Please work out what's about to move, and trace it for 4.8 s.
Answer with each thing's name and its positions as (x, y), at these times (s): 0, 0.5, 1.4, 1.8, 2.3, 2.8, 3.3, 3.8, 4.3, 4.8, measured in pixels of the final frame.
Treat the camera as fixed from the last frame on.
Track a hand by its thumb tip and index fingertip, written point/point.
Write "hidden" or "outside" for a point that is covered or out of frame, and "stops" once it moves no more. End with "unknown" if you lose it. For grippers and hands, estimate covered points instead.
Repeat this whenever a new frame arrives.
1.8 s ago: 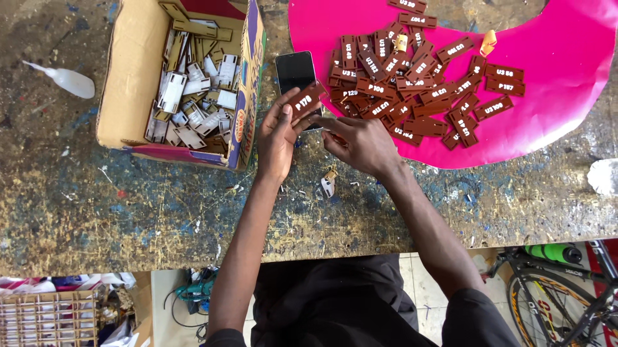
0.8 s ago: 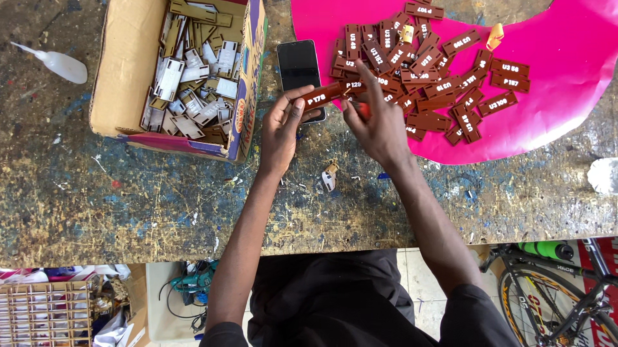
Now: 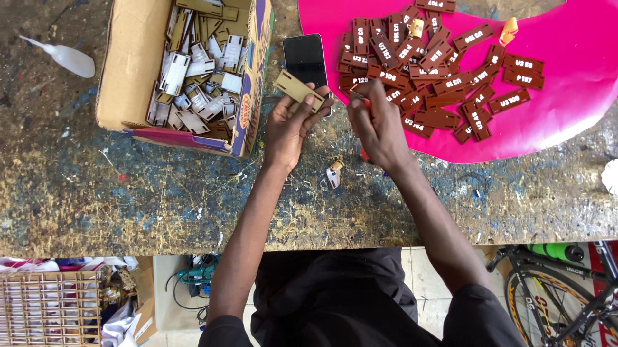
brown tag marked P 179: (298, 91) (306, 92) (306, 92) (309, 95) (313, 97) (318, 103) (319, 106) (323, 112) (316, 109) (309, 105)
orange utility knife: (366, 127) (356, 117) (355, 116) (351, 113) (351, 117) (350, 121) (356, 122) (359, 143) (367, 154) (367, 158)
tan backing paper strip: hidden hidden hidden hidden hidden hidden hidden (329, 119) (355, 128) (312, 174)
left hand: (311, 100)/(312, 86) (318, 101)/(321, 90) (320, 102)/(323, 92) (323, 104)/(324, 94) (315, 105)/(313, 96) (319, 105)/(314, 98) (323, 111)/(315, 109) (322, 108)/(329, 89) (317, 106)/(331, 108) (309, 99)/(314, 81)
right hand: (358, 108)/(352, 107) (339, 106)/(337, 112) (338, 107)/(340, 119) (337, 107)/(342, 117) (329, 116)/(339, 121) (335, 119)/(343, 111) (336, 124)/(338, 120) (339, 124)/(340, 131) (372, 134)/(374, 137) (335, 132)/(336, 137)

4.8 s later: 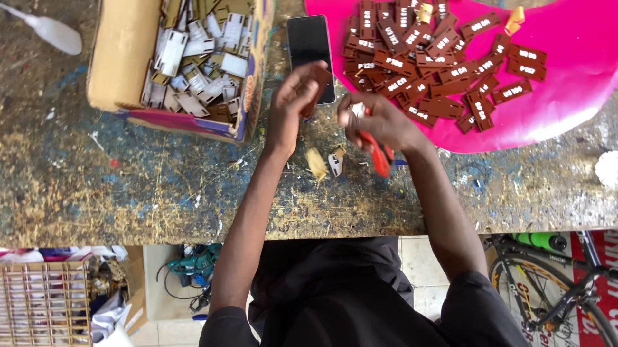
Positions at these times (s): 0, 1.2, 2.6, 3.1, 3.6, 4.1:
brown tag marked P 179: (315, 92) (491, 13) stops
orange utility knife: (374, 147) (390, 112) (395, 119) (396, 113) stops
left hand: (316, 85)/(322, 66) (221, 87)/(223, 76) (336, 115)/(336, 98) (373, 170)/(339, 134) (291, 177)/(298, 157) (291, 176)/(294, 161)
right hand: (342, 119)/(342, 125) (411, 55)/(410, 75) (393, 62)/(389, 78) (401, 58)/(397, 74) (405, 60)/(405, 81) (398, 67)/(402, 80)

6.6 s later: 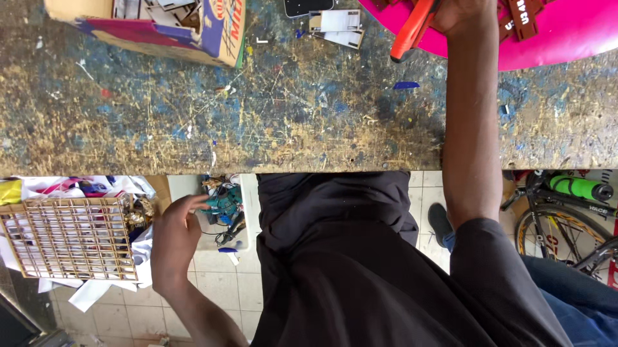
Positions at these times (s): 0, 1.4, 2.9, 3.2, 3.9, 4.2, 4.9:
orange utility knife: (417, 21) (375, 41) (381, 39) (377, 41) (383, 37) outside hidden
white-filmed brown tag marked U6 141: (334, 20) outside outside outside outside outside outside
left hand: (191, 217)/(205, 195) outside outside outside outside outside outside
right hand: outside outside outside/(357, 2) outside/(353, 4) outside outside outside

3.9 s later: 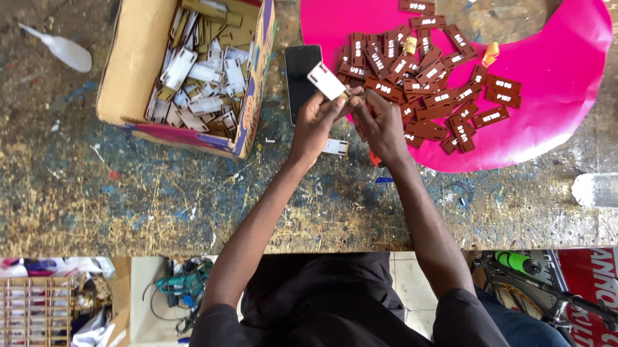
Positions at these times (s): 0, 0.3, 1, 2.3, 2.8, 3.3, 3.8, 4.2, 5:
orange utility knife: (372, 145) (374, 114) hidden hidden hidden (376, 142) (371, 142) (372, 147) (360, 125)
white-filmed brown tag marked U6 141: (327, 82) (334, 105) (332, 99) (333, 98) (347, 105) (343, 102) (344, 102) (329, 90) (318, 88)
torn white film strip: hidden hidden hidden hidden hidden hidden (348, 109) (346, 122) (285, 187)
left hand: (347, 99)/(348, 85) (358, 109)/(358, 92) (347, 98)/(342, 81) (344, 97)/(346, 84) (340, 97)/(362, 87) (329, 90)/(356, 85) (328, 92)/(356, 86) (303, 77)/(344, 76) (296, 76)/(336, 79)
right hand: (352, 97)/(353, 117) (357, 100)/(360, 114) (364, 104)/(361, 104) (349, 106)/(361, 103) (364, 106)/(364, 107) (363, 113)/(360, 118) (355, 118)/(359, 128) (357, 132)/(364, 141) (335, 125)/(340, 110)

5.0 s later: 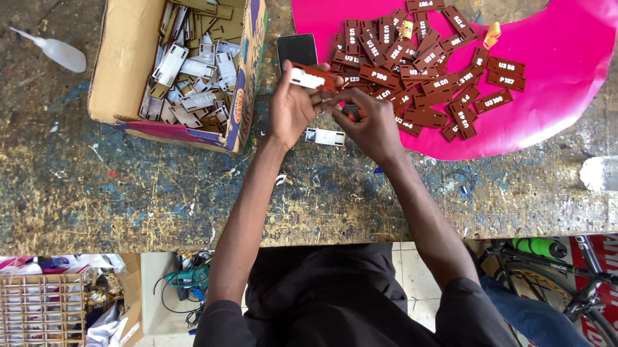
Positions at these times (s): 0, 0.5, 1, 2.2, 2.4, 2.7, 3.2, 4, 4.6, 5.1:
orange utility knife: (355, 115) (354, 117) (369, 108) (354, 137) (350, 127) (354, 128) stops
white-filmed brown tag marked U6 141: (312, 78) (331, 95) (340, 112) (324, 72) (333, 75) (341, 78) stops
left hand: (287, 66)/(329, 68) (319, 77)/(348, 94) (330, 81)/(354, 111) (306, 76)/(322, 59) (317, 81)/(330, 63) (322, 83)/(338, 65) (328, 87)/(342, 70) (328, 87)/(342, 71) (328, 86)/(341, 70) (326, 83)/(341, 65)
right hand: (330, 115)/(334, 100) (339, 109)/(341, 104) (353, 94)/(354, 94) (351, 108)/(344, 115) (346, 93)/(340, 97) (349, 89)/(351, 98) (353, 87)/(358, 94) (349, 87)/(359, 97) stops

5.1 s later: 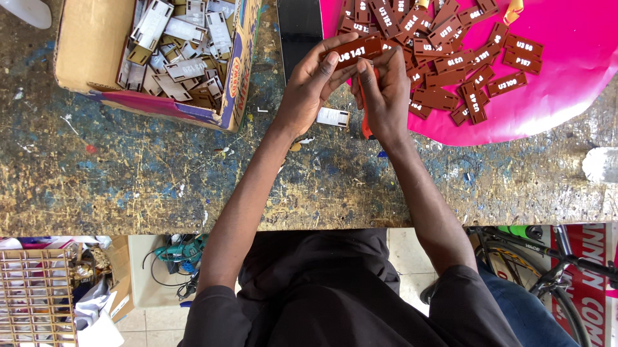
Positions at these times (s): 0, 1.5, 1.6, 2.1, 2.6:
left hand: (337, 57)/(353, 36) (352, 63)/(361, 37) (351, 65)/(360, 40) stops

